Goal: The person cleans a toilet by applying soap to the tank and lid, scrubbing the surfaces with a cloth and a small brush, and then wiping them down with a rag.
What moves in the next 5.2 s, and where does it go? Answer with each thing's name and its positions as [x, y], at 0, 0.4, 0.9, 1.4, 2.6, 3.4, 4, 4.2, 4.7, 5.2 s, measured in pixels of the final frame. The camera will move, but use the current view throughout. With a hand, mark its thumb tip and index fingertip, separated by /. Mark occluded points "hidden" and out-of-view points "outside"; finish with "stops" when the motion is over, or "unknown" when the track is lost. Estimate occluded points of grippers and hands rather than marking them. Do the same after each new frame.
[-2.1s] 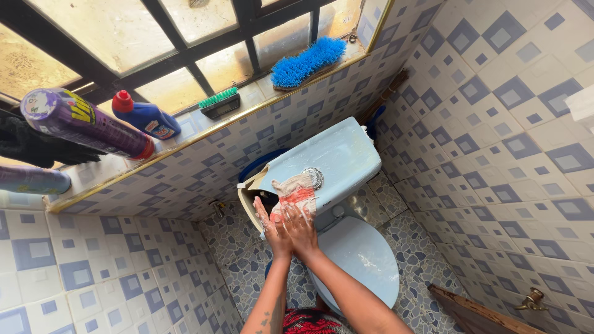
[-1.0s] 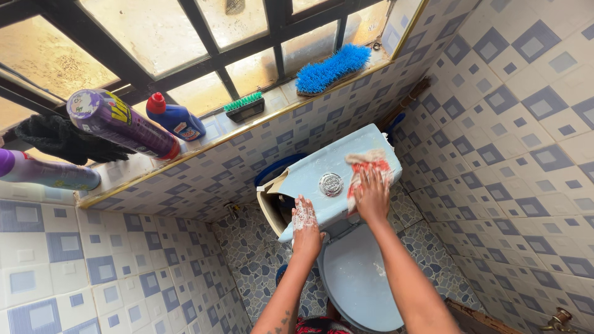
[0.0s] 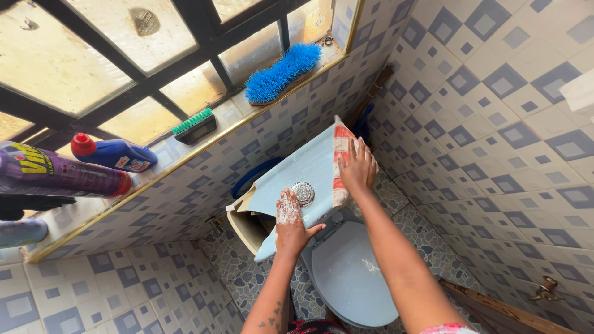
red and white cloth: [344, 162] [321, 184] [319, 177] [292, 163] [303, 216] [288, 219] [314, 170] [293, 190] [302, 160] [353, 151]
left hand: [324, 227]/[289, 191] [313, 214]/[293, 190] [306, 221]/[286, 198] [297, 218]/[275, 197] [285, 228]/[286, 215] [284, 247]/[272, 233] [306, 230]/[285, 213] [303, 214]/[281, 200] [325, 215]/[289, 190] [329, 217]/[308, 183]
right hand: [340, 159]/[351, 140] [314, 207]/[315, 198] [324, 168]/[336, 153] [283, 174]/[283, 155] [290, 233]/[295, 219] [280, 242]/[277, 229] [300, 175]/[301, 158] [291, 209]/[288, 196] [284, 174]/[283, 159] [348, 157]/[346, 147]

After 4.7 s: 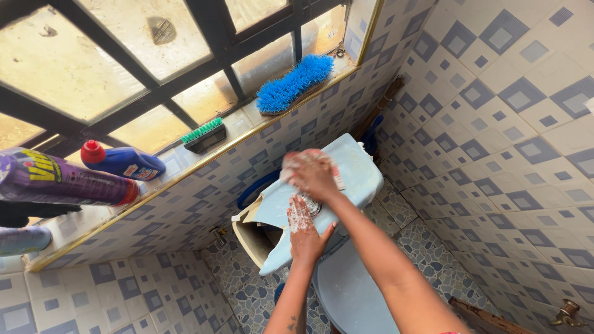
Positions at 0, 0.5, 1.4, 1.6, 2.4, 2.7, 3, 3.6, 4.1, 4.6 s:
red and white cloth: [309, 167] [362, 157] [362, 178] [368, 175] [353, 149] [299, 187] [317, 164] [307, 166] [290, 172] [326, 148]
left hand: [335, 224]/[298, 198] [340, 226]/[317, 190] [341, 216]/[345, 185] [341, 211]/[346, 181] [327, 209]/[303, 187] [307, 204]/[292, 186] [305, 204]/[293, 188] [308, 205]/[286, 192] [306, 204]/[283, 192] [324, 207]/[298, 187]
right hand: [291, 182]/[290, 167] [356, 164]/[354, 154] [367, 187]/[361, 175] [363, 174]/[357, 166] [346, 152]/[345, 139] [306, 198]/[301, 188] [312, 176]/[316, 158] [309, 175]/[305, 162] [287, 175]/[288, 164] [321, 147]/[325, 137]

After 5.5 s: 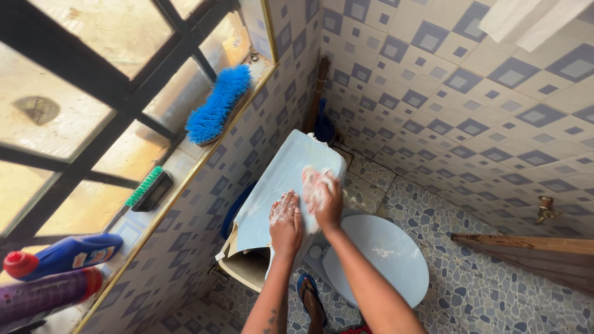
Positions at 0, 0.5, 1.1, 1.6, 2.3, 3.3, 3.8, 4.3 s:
red and white cloth: [316, 191] [330, 177] [335, 192] [327, 197] [327, 209] [337, 193] [328, 224] [318, 254]
left hand: [295, 209]/[294, 193] [293, 211]/[295, 197] [304, 213]/[305, 196] [310, 214]/[307, 193] [307, 213]/[301, 194] [319, 228]/[307, 201] [313, 223]/[312, 206] [303, 260]/[304, 242]
right hand: [315, 193]/[319, 183] [329, 183]/[333, 165] [348, 184]/[345, 172] [338, 193]/[337, 179] [327, 207]/[332, 199] [347, 192]/[351, 179] [327, 222]/[334, 208] [315, 255]/[317, 243]

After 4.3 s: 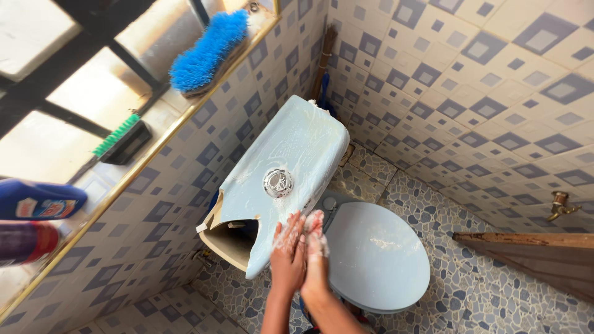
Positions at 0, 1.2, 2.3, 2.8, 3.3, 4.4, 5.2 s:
red and white cloth: [316, 232] [286, 194] [276, 243] [262, 244] [241, 246] [245, 239] [280, 235]
left hand: [301, 237]/[302, 217] [285, 261]/[278, 254] [278, 258]/[276, 246] [267, 249]/[260, 244] [245, 256]/[242, 245] [246, 236]/[237, 229] [262, 239]/[265, 220]
right hand: [313, 231]/[314, 221] [277, 226]/[273, 208] [295, 240]/[279, 243] [307, 236]/[297, 239] [250, 232]/[240, 213] [242, 248]/[234, 219] [289, 243]/[287, 216]

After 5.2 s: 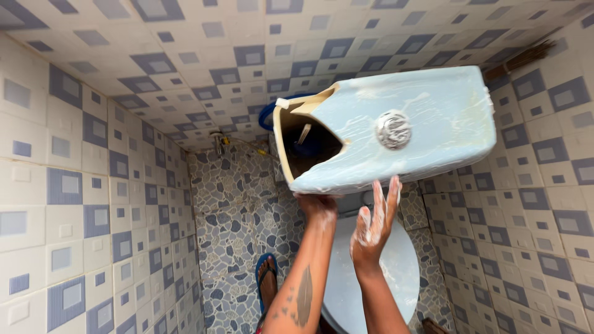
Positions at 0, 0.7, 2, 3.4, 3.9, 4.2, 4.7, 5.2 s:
red and white cloth: [314, 195] [428, 184] [462, 129] [376, 109] [449, 93] [384, 82] [436, 71] [412, 141]
left hand: [296, 185]/[312, 171] [406, 225]/[394, 199] [404, 136]/[385, 99] [411, 118]/[379, 83] [395, 132]/[368, 106] [406, 141]/[369, 104] [408, 143]/[398, 102] [389, 152]/[386, 120]
right hand: [363, 209]/[374, 183] [436, 189]/[444, 166] [431, 137]/[447, 113] [363, 152]/[354, 130] [420, 105]/[418, 77] [355, 89]/[344, 69] [416, 47]/[417, 54] [390, 159]/[405, 134]

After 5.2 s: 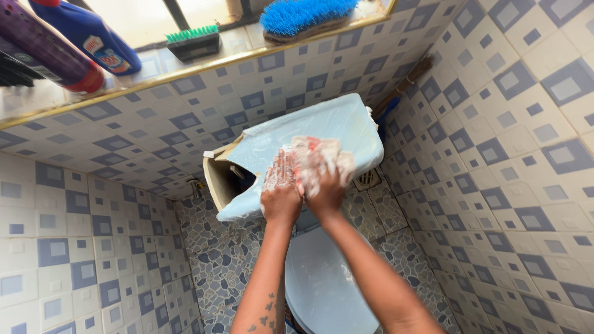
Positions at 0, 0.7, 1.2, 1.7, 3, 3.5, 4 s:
red and white cloth: [319, 161] [329, 194] [338, 186] [271, 209] [329, 189] [289, 206] [290, 208]
left hand: [294, 176]/[286, 154] [289, 203]/[285, 184] [286, 210]/[286, 194] [254, 237]/[258, 225] [276, 245]/[278, 235] [259, 265]/[259, 251] [262, 259]/[264, 248]
right hand: [305, 178]/[314, 157] [326, 190]/[339, 184] [338, 179]/[343, 175] [268, 206]/[273, 206] [328, 174]/[316, 177] [312, 192]/[300, 195] [305, 188]/[295, 189]

